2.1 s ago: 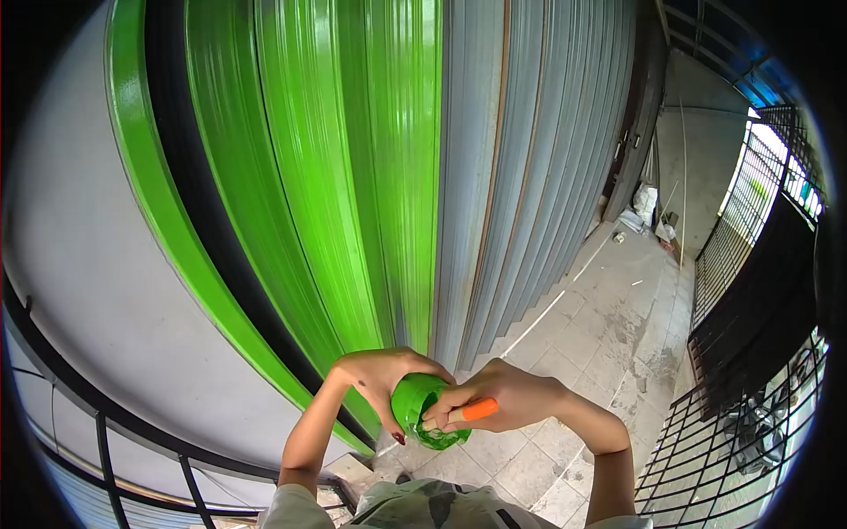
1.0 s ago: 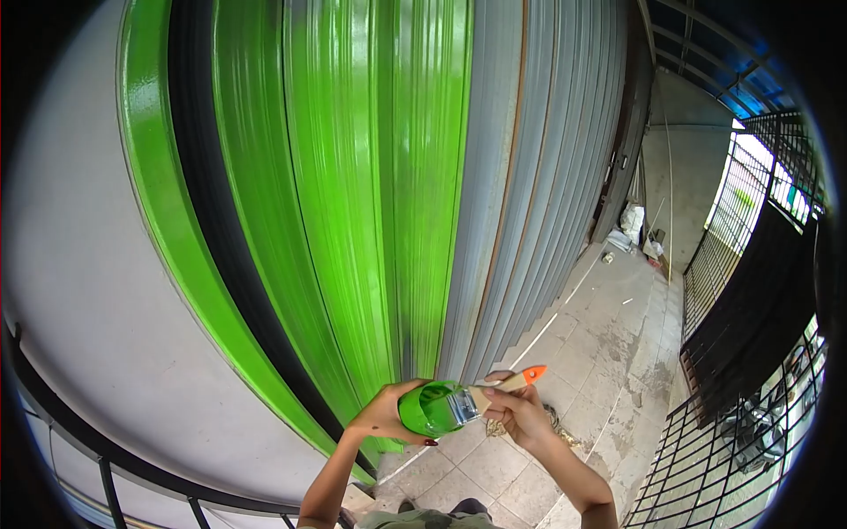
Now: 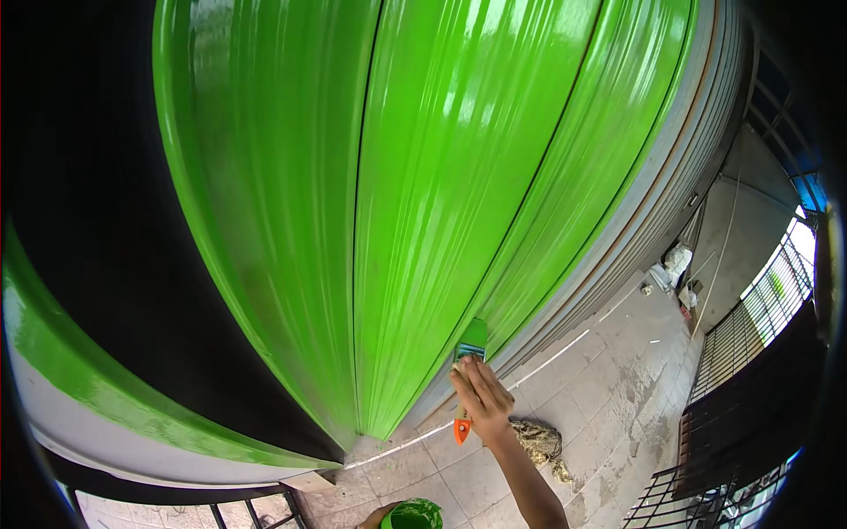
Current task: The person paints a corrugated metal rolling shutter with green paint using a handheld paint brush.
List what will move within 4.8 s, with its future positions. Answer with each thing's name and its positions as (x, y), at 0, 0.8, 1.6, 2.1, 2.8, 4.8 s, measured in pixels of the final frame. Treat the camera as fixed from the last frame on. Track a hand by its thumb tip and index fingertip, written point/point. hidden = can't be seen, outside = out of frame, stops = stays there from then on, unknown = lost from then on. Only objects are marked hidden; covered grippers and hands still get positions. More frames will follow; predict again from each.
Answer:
green paint cup: (412, 517) (410, 526) outside outside outside outside
paint brush with orange-tipped handle: (467, 374) (442, 397) (442, 395) (424, 407) (427, 407) (433, 410)
left hand: outside/(403, 505) outside/(402, 509) outside/(399, 519) outside/(402, 522) stops
right hand: (457, 383)/(452, 373) (436, 393)/(431, 384) (437, 395)/(435, 391) (422, 410)/(418, 405) (424, 411)/(417, 404) (428, 416)/(425, 411)

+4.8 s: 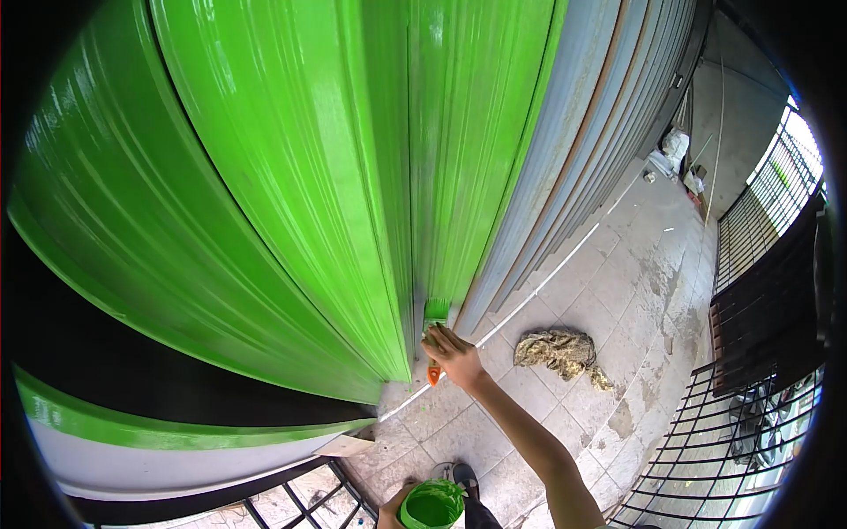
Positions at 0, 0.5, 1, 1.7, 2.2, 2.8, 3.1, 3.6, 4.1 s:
green paint cup: (433, 507) (432, 508) (432, 509) outside hidden hidden hidden outside (397, 509)
paint brush with orange-tipped handle: (435, 340) (451, 313) (431, 352) (751, 433) hidden hidden hidden outside (506, 353)
right hand: (432, 349)/(426, 343) (441, 313)/(439, 312) (433, 353)/(427, 350) (755, 441)/(759, 408) unknown

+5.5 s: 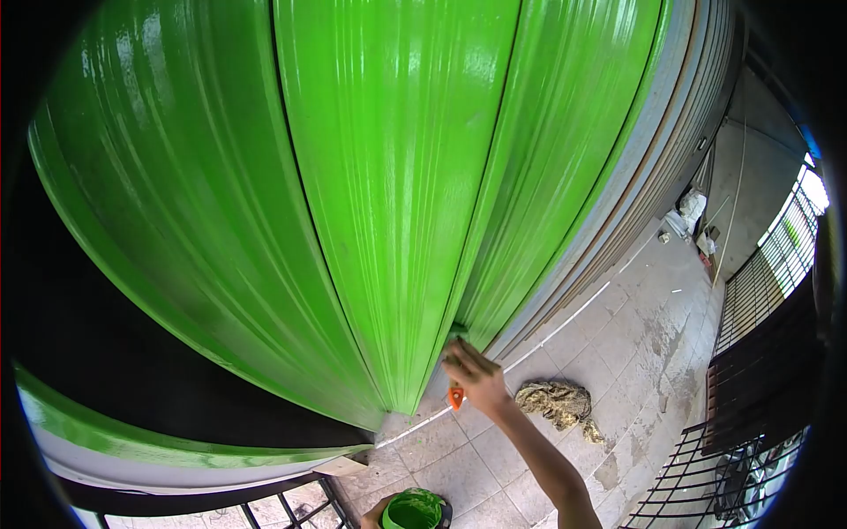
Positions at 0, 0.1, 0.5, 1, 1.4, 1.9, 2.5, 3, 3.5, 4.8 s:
green paint cup: (413, 512) (415, 515) (416, 519) (416, 524) (423, 520) (422, 519) (422, 524) (420, 526) (422, 527) outside
paint brush with orange-tipped handle: (457, 366) (471, 345) (453, 364) (462, 364) (442, 388) (445, 378) (456, 370) (441, 389) (446, 376) (535, 359)
right hand: (452, 360)/(451, 363) (464, 342)/(463, 344) (447, 367)/(447, 366) (454, 367)/(454, 366) (437, 390)/(434, 383) (440, 379)/(441, 379) (447, 367)/(450, 370) (441, 392)/(436, 385) (439, 376)/(442, 377) (528, 362)/(531, 364)

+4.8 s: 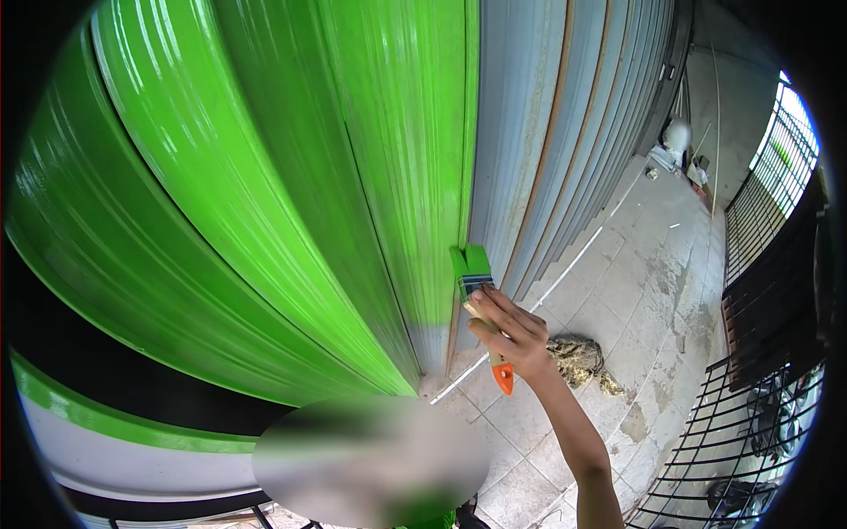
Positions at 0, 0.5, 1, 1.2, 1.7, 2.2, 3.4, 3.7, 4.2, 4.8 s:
green paint cup: (426, 514) (420, 517) (419, 521) (417, 524) (415, 522) (412, 519) (471, 417) (458, 412) (448, 405) (458, 424)
paint brush with orange-tipped handle: (483, 317) (479, 312) (472, 328) (513, 258) (479, 322) (491, 309) (538, 381) (508, 372) (493, 394) (485, 432)
left hand: outside/(419, 480) outside/(416, 477) outside/(411, 477) outside/(409, 478) outside/(407, 477) outside/(397, 482) (491, 432)/(461, 405) (472, 427)/(451, 399) (456, 418)/(444, 391) (458, 435)/(459, 409)
right hand: (476, 322)/(477, 323) (482, 317)/(476, 317) (469, 335)/(467, 326) (490, 251)/(497, 244) (473, 325)/(473, 323) (478, 304)/(481, 298) (552, 380)/(543, 374) (518, 373)/(512, 364) (492, 402)/(491, 392) (479, 437)/(477, 434)

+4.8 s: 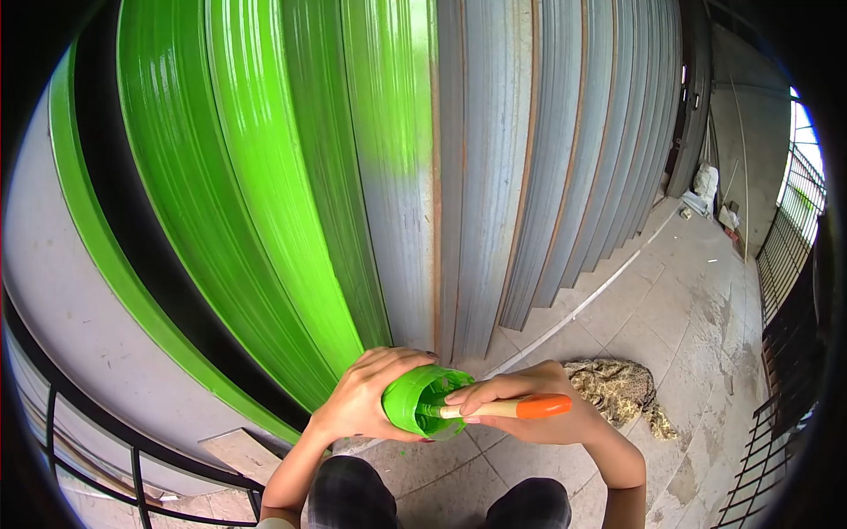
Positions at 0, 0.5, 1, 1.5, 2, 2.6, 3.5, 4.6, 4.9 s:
green paint cup: (426, 402) (441, 406) (443, 398) (413, 377) (400, 385) (395, 391) stops
paint brush with orange-tipped handle: (487, 409) (488, 425) (519, 370) (475, 339) (387, 162) (374, 276) (351, 107) (383, 3) (385, 221)
left hand: (424, 432)/(432, 359) (433, 435)/(458, 365) (448, 440)/(449, 357) (437, 414)/(395, 348) (422, 421)/(389, 366) (415, 428)/(383, 370) (422, 426)/(391, 368) stops
right hand: (469, 422)/(464, 409) (475, 429)/(462, 420) (495, 388)/(490, 360) (485, 333)/(485, 318) (375, 173)/(380, 159) (380, 265)/(369, 264) (365, 109)/(341, 101) (360, 15)/(367, 2) (377, 224)/(376, 217)

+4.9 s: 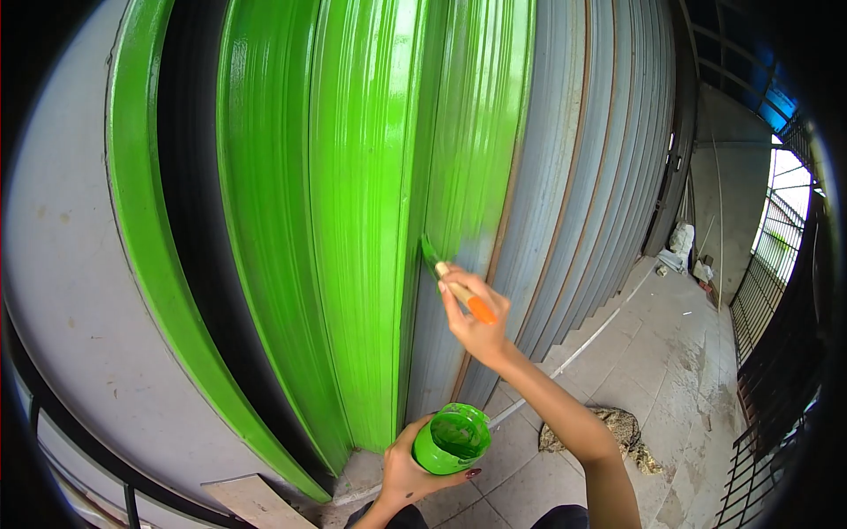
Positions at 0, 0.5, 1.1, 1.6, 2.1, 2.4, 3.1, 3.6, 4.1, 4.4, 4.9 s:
paint brush with orange-tipped handle: (454, 282) (481, 220) (447, 304) (438, 341) (447, 249) (436, 343) (450, 342) (486, 321) (571, 151) (535, 259) (567, 197)
right hand: (445, 283)/(447, 277) (464, 215)/(471, 204) (438, 305)/(441, 297) (436, 342)/(434, 337) (442, 252)/(445, 251) (452, 343)/(437, 342) (454, 343)/(449, 341) (490, 326)/(487, 326) (557, 153)/(558, 143) (536, 262)/(530, 256) (549, 192)/(552, 179)

